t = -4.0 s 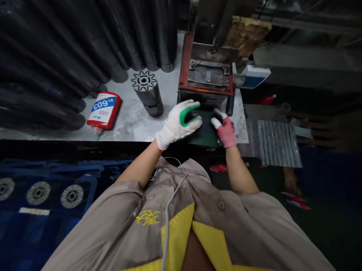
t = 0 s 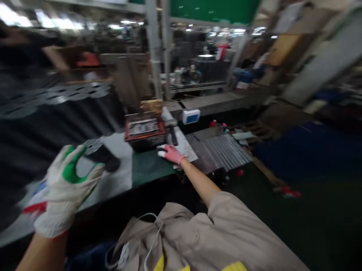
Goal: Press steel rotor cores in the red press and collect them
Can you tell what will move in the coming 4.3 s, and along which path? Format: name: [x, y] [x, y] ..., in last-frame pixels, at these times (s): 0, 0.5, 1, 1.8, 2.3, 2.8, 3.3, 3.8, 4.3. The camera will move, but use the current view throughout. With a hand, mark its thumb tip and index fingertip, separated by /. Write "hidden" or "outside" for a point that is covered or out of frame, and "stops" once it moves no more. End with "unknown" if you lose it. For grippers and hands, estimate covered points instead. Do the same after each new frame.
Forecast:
slotted steel rotor core: [93, 148] [127, 155] [148, 159] [151, 157] [153, 157] [152, 158] [153, 157] [151, 159] [153, 156]
small gray magnet plate: [148, 128] [148, 128] [148, 128] [148, 128] [149, 141] [150, 153] hidden hidden hidden

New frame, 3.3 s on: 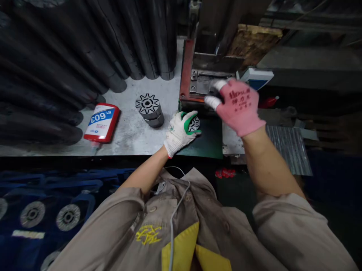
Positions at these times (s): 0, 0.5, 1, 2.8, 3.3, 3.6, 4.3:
right hand: [200, 102]/[207, 97] [193, 124]/[193, 124] [204, 95]/[214, 92] [202, 113]/[199, 111] [202, 92]/[212, 88] unknown

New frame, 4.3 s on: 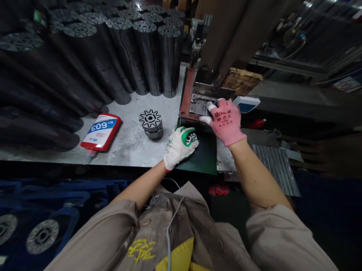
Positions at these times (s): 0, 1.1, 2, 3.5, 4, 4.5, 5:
right hand: [202, 113]/[210, 111] [199, 137]/[196, 135] [198, 135]/[196, 133] [201, 114]/[208, 111] [199, 133]/[197, 132] [201, 130]/[199, 127] [201, 125]/[202, 122]

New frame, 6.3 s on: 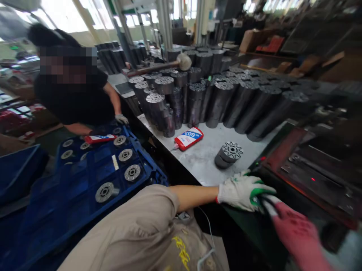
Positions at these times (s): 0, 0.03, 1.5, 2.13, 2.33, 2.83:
left hand: [263, 215]/[274, 192] [263, 215]/[274, 193] [270, 215]/[272, 189] [264, 211]/[273, 191] [270, 202]/[272, 188] [271, 215]/[271, 187]
right hand: [273, 211]/[260, 211] [273, 211]/[260, 211] [295, 172]/[306, 177] [266, 203]/[257, 200] [298, 181]/[318, 179] [276, 198]/[270, 193]

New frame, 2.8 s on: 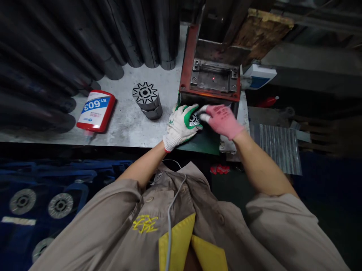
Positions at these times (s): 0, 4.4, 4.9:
left hand: [204, 127]/[197, 107] [266, 149]/[274, 136] [261, 144]/[263, 140]

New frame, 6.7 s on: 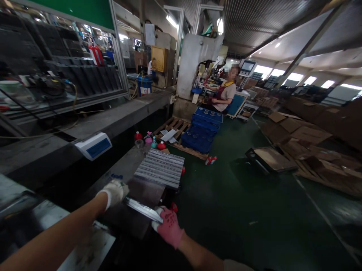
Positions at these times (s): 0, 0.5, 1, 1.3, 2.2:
long silver bar of stacked magnets: [143, 210] [142, 207] [140, 204] [139, 202] [134, 199]
left hand: [120, 203]/[123, 198] [119, 200]/[124, 196] [119, 190]/[124, 187] [118, 196]/[123, 191] [111, 225]/[107, 211]
right hand: [152, 226]/[154, 212] [153, 218]/[155, 206] unknown

